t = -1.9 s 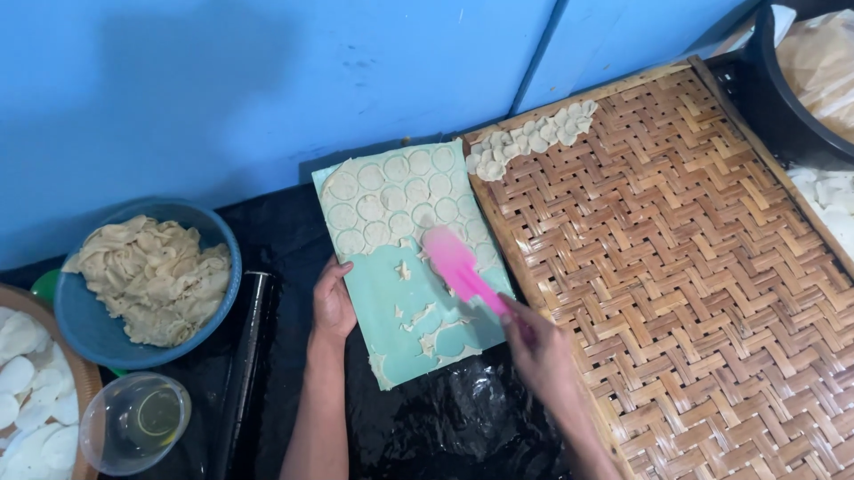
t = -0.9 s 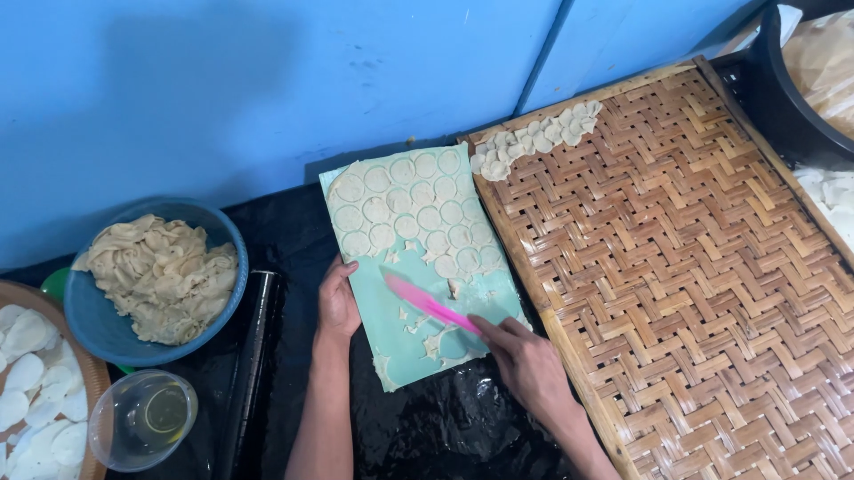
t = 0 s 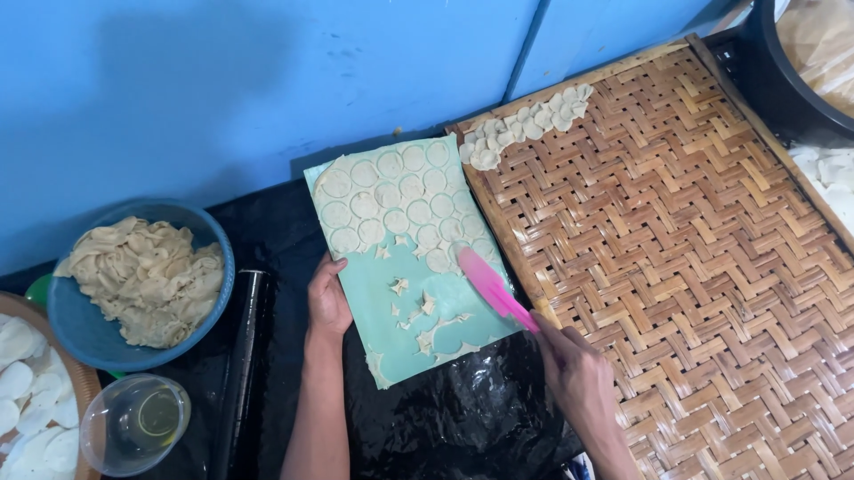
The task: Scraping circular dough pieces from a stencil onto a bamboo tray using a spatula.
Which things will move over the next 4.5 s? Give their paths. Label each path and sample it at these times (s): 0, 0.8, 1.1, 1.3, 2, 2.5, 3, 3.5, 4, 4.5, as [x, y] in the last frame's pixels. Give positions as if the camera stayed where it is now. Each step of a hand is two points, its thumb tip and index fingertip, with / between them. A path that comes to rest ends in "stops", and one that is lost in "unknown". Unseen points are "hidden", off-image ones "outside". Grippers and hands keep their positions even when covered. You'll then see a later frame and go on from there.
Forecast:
pink spatula: [496, 291] [489, 313] [502, 299] [494, 288] [481, 286] [482, 292] [478, 287] [493, 294] [480, 292] [480, 293]
right hand: [541, 339]/[538, 314] [545, 350]/[537, 329] [559, 343]/[553, 325] [537, 331]/[533, 309] [523, 325]/[520, 306] [531, 332]/[521, 314] [521, 325]/[517, 307] [541, 334]/[539, 315] [522, 328]/[518, 312] [530, 337]/[522, 322]

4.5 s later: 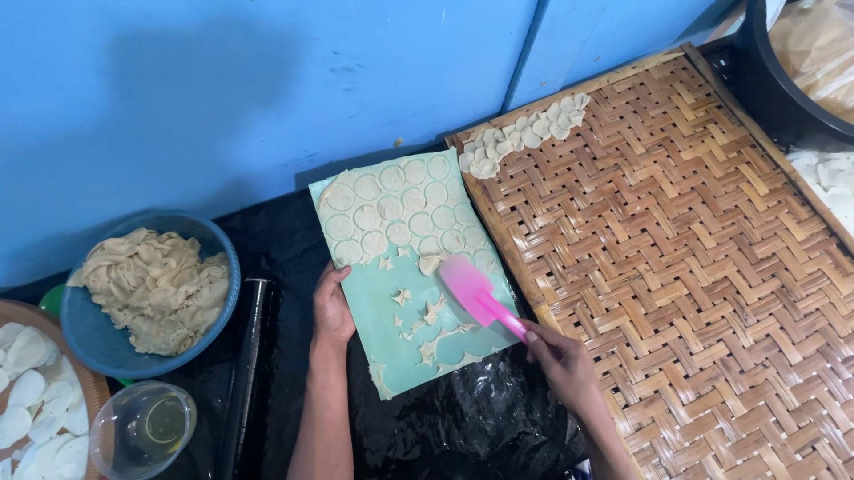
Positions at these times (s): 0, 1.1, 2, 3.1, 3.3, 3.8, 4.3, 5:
pink spatula: [482, 299] [440, 314] stops
round dough piece: [428, 264] [423, 265] [456, 269] [502, 160] stops
right hand: [531, 341]/[523, 326] [431, 265]/[428, 255] [470, 269]/[466, 263] [504, 159]/[506, 153] [504, 160]/[506, 150] [508, 158]/[510, 152] [509, 158]/[518, 142] [519, 170]/[518, 160]

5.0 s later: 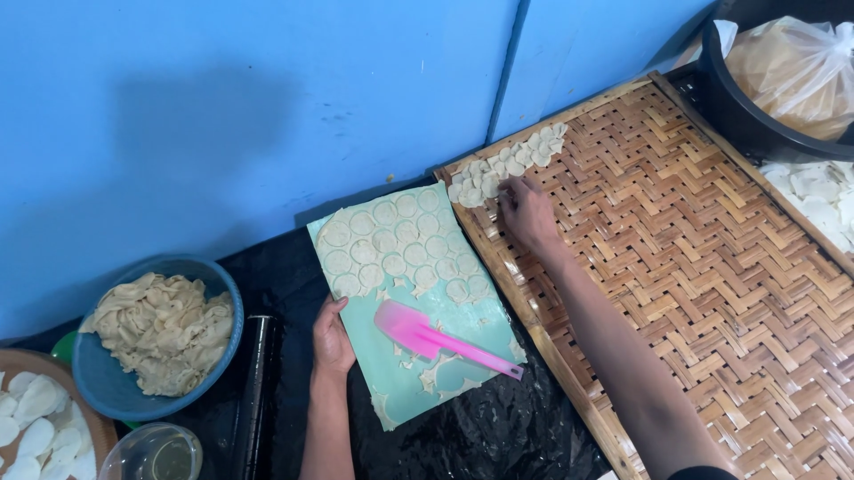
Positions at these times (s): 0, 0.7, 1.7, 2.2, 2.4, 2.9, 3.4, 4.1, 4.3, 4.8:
pink spatula: [440, 340] [440, 340] [433, 336] [456, 315] [508, 308] [501, 308] [488, 312] [536, 224] [528, 207] [538, 203]
round dough piece: [456, 289] [456, 289] [456, 289] [456, 289] [456, 289] [456, 289] [451, 292] [506, 194] [502, 179] [498, 180]
right hand: [504, 197]/[503, 188] [466, 289]/[460, 273] [454, 369]/[446, 350] [500, 354]/[500, 341] [541, 354]/[541, 337] [532, 343]/[527, 321] [527, 341]/[522, 330] [553, 264]/[548, 256] [543, 239]/[536, 237] [552, 236]/[557, 217]

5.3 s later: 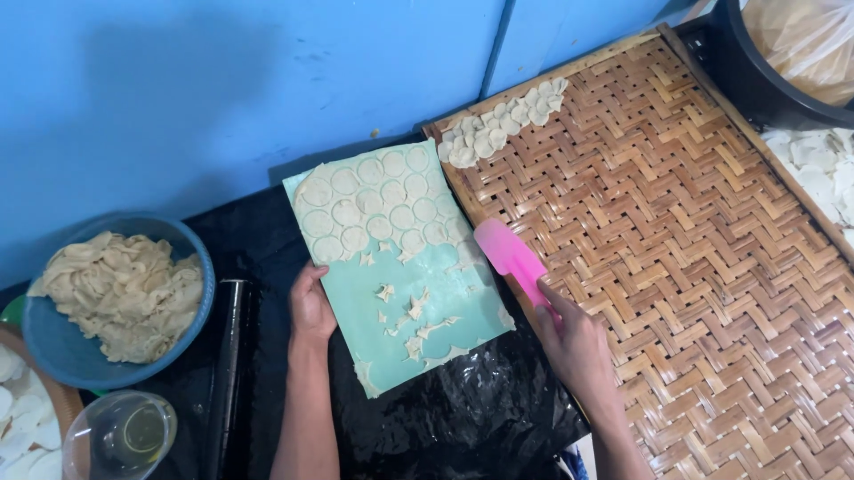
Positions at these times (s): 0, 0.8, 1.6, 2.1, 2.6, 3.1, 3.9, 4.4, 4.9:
pink spatula: [516, 264] [507, 283] [490, 282] [481, 281] [491, 275] [467, 255] [489, 282] [433, 274] [442, 299]
green sheet with cut dough: [396, 265] [392, 267] [378, 268] [381, 268] stops
left hand: [320, 267]/[334, 245] [316, 268]/[328, 243] [305, 277]/[317, 248] [306, 276]/[317, 249] stops
right hand: [540, 309]/[541, 281] [533, 326]/[535, 301] [513, 326]/[513, 303] [512, 334]/[504, 312] [517, 326]/[518, 298] [503, 293]/[496, 269] [531, 326]/[522, 297] [478, 316]/[465, 284] [494, 336]/[479, 309]

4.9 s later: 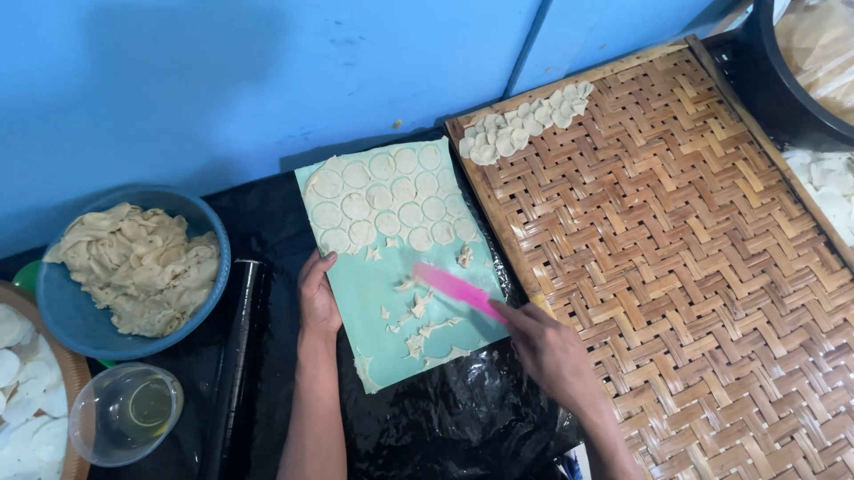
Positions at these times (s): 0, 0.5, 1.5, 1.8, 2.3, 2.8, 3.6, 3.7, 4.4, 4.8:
pink spatula: [459, 291] [515, 300] [458, 262] [486, 246] [558, 173] [568, 170] [485, 287] [483, 295] [484, 253] [476, 255]
round dough piece: [420, 239] [420, 239] [416, 242] [446, 214] [535, 136] stops
right hand: [509, 331]/[495, 303] [556, 340]/[548, 313] [491, 299]/[485, 281] [518, 294]/[510, 273] [566, 214]/[565, 200] [580, 218]/[585, 187] [532, 321]/[527, 296] [528, 334]/[519, 307] [509, 294]/[509, 273] [510, 301]/[504, 284]

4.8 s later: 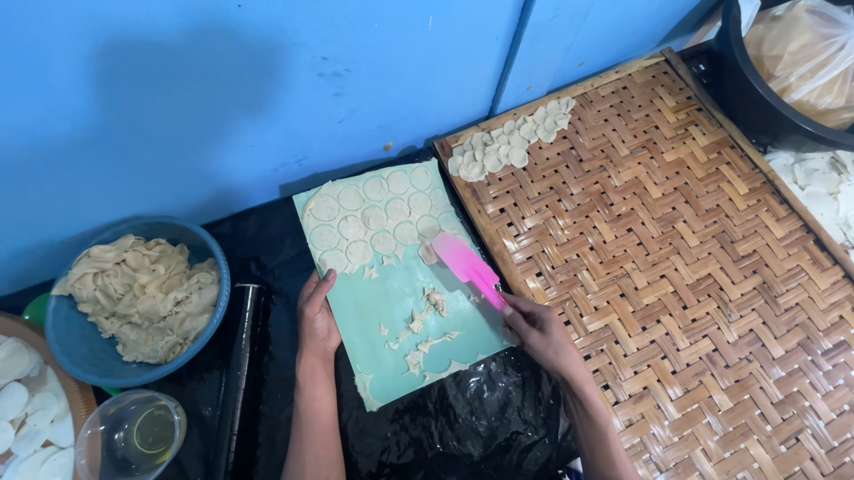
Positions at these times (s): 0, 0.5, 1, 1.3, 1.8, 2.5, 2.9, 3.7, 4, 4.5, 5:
pink spatula: [470, 269] [450, 229] [409, 213] [435, 204] [466, 241] [483, 274] [477, 270] [489, 258] [484, 257] [486, 260] [474, 261]
right hand: [505, 313]/[499, 297] [461, 282]/[477, 284] [431, 251]/[440, 249] [459, 248]/[461, 243] [489, 277]/[493, 265] [506, 319]/[510, 304] [501, 318]/[503, 298] [509, 303]/[514, 283] [506, 302]/[509, 285] [509, 303]/[513, 281] [497, 301]/[501, 289]

